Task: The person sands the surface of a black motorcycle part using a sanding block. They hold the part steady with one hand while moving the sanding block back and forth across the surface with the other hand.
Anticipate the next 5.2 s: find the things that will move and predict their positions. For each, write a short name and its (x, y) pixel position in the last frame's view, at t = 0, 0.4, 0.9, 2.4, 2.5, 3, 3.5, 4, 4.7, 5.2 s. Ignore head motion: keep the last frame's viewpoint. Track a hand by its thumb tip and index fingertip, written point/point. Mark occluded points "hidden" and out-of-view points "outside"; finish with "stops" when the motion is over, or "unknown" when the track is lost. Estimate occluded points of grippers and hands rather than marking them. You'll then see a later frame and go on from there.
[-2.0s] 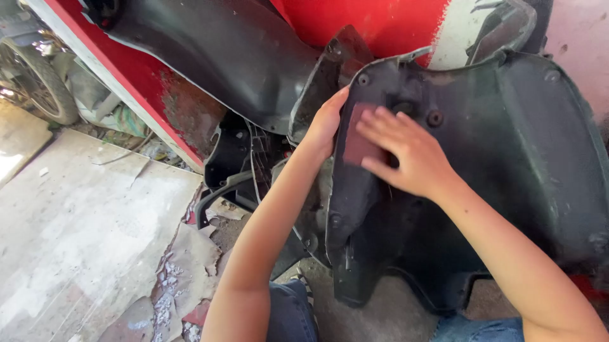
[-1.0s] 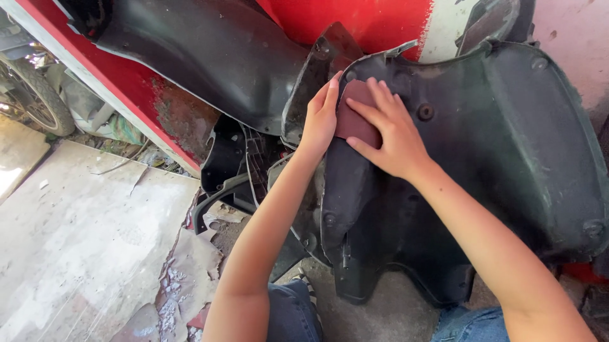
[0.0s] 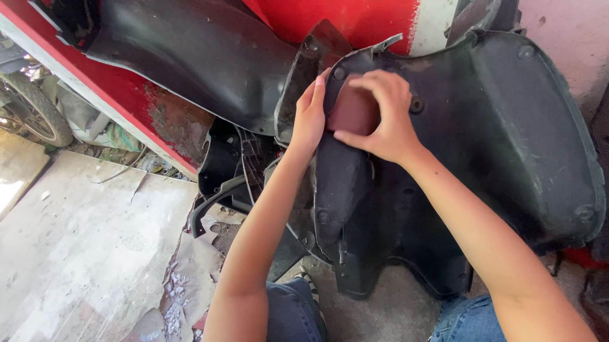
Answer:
reddish-brown sandpaper piece: (352, 106) (357, 95) (349, 115) (343, 180) (355, 153) (351, 175) (337, 178) (348, 117) (331, 144) (356, 110)
left hand: (318, 78)/(334, 69) (320, 78)/(334, 69) (315, 78)/(334, 70) (314, 75)/(330, 68) (315, 75)/(330, 68) (315, 75)/(332, 69) (314, 77)/(330, 71) (294, 72)/(329, 67) (282, 69)/(328, 70) (320, 85)/(329, 73)
right hand: (339, 134)/(355, 85) (341, 120)/(363, 91) (342, 147)/(351, 111) (344, 212)/(342, 173) (350, 185)/(355, 145) (348, 213)/(348, 169) (336, 213)/(328, 171) (342, 148)/(340, 109) (323, 177)/(322, 138) (348, 141)/(350, 102)

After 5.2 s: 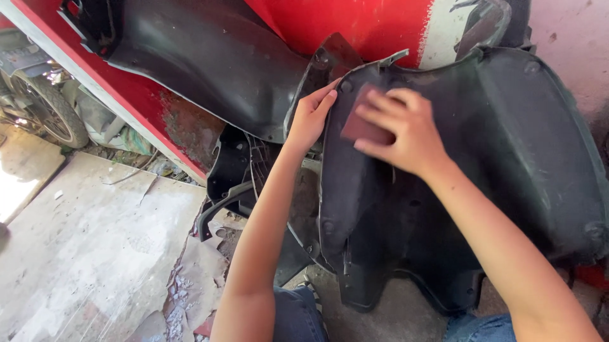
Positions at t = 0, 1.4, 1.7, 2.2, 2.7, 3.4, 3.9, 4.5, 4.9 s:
reddish-brown sandpaper piece: (368, 117) (373, 91) (363, 107) (365, 122) (343, 190) (346, 172) (338, 225) (354, 170) (352, 160)
left hand: (333, 91)/(342, 80) (338, 89)/(349, 77) (338, 90)/(347, 79) (335, 89)/(345, 76) (325, 86)/(340, 75) (325, 86)/(340, 77) (325, 85)/(342, 91) (327, 90)/(347, 96) (325, 91)/(341, 90)
right hand: (360, 147)/(363, 109) (356, 116)/(371, 83) (354, 137)/(361, 104) (359, 154)/(360, 116) (343, 224)/(333, 188) (349, 203)/(339, 168) (346, 250)/(332, 229) (349, 206)/(348, 162) (347, 199)/(345, 154)

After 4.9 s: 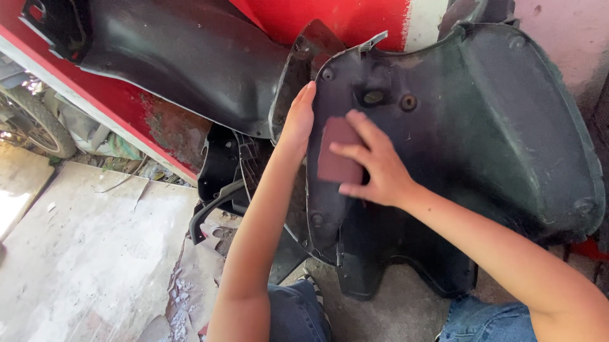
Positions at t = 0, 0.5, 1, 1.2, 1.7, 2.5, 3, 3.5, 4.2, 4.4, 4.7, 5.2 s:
reddish-brown sandpaper piece: (342, 151) (348, 133) (404, 94) (430, 74) (379, 85) (405, 79) (414, 83) (402, 92) (401, 89) (410, 83) (405, 84) (423, 85)
black plastic scooter leg shield panel: (448, 144) (449, 144) (451, 143) (450, 143) (452, 144) (452, 149) (454, 149) (456, 148) (460, 151) stops
left hand: (310, 83)/(327, 80) (311, 80)/(324, 78) (312, 82)/(323, 79) (312, 81)/(325, 79) (315, 81)/(326, 78) (316, 84)/(324, 81) (317, 85)/(324, 83) (318, 86)/(325, 83) stops
right hand: (340, 190)/(334, 145) (345, 172)/(341, 128) (395, 104)/(406, 70) (434, 66)/(462, 43) (364, 104)/(386, 65) (373, 103)/(416, 61) (369, 107)/(411, 64) (361, 121)/(397, 68) (369, 127)/(395, 73) (381, 102)/(415, 62) (360, 115)/(398, 62) (392, 98)/(410, 62)

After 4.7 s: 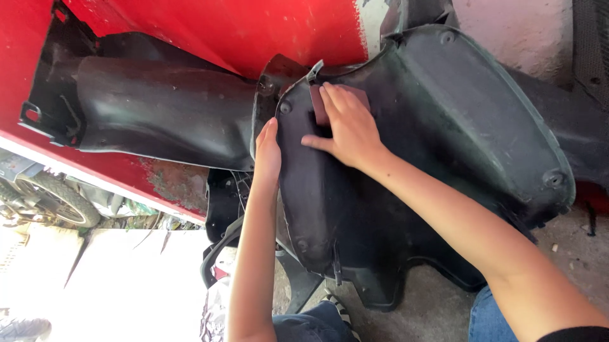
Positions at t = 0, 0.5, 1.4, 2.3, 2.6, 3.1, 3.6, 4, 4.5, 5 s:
reddish-brown sandpaper piece: (338, 105) (356, 101) (357, 92) (385, 78) (376, 82) (376, 83) (387, 77) (384, 79) (372, 92) (371, 96)
black plastic scooter leg shield panel: (416, 149) (418, 148) (415, 146) (408, 146) (405, 149) (405, 147) (405, 146) (404, 147) (401, 148) (398, 148)
right hand: (304, 141)/(326, 86) (332, 119)/(338, 83) (368, 120)/(333, 87) (376, 108)/(363, 76) (353, 123)/(353, 76) (360, 111)/(357, 84) (350, 116)/(362, 75) (383, 116)/(357, 85) (366, 126)/(358, 87) (367, 120)/(351, 96)

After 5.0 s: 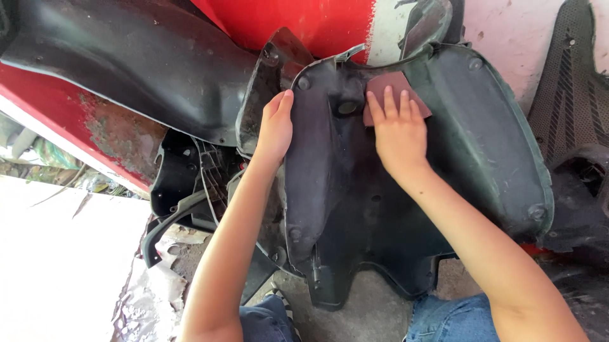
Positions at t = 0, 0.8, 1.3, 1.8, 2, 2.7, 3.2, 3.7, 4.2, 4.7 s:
reddish-brown sandpaper piece: (394, 99) (387, 102) (407, 87) (389, 101) (388, 96) (397, 93) (413, 98) (388, 117) (375, 113) (369, 133)
right hand: (383, 120)/(373, 93) (381, 121)/(374, 96) (406, 104)/(400, 77) (384, 124)/(376, 94) (392, 116)/(377, 87) (398, 108)/(384, 90) (412, 113)/(404, 88) (389, 121)/(397, 112) (383, 106)/(382, 93) (356, 172)/(365, 129)

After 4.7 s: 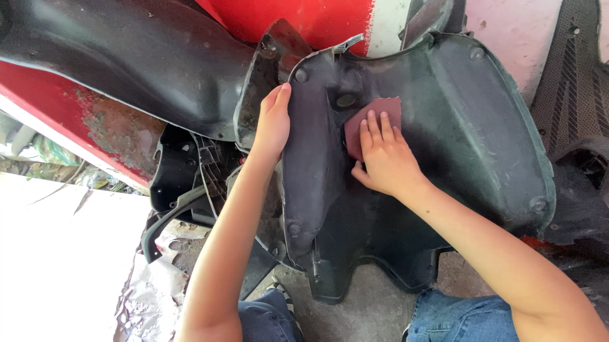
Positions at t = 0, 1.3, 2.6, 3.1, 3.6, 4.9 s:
reddish-brown sandpaper piece: (372, 126) (346, 135) (339, 134) (338, 129) (338, 142) (353, 139)
black plastic scooter leg shield panel: (415, 145) (414, 148) (401, 152) (402, 152) (401, 155) (406, 149)
left hand: (285, 85)/(299, 87) (288, 81)/(298, 83) (293, 88)/(297, 87) (287, 80)/(297, 88) (285, 83)/(289, 88) (293, 79)/(287, 80)
right hand: (359, 166)/(368, 122) (348, 147)/(346, 113) (348, 150)/(339, 114) (333, 149)/(342, 114) (358, 160)/(340, 121) (347, 164)/(349, 126)

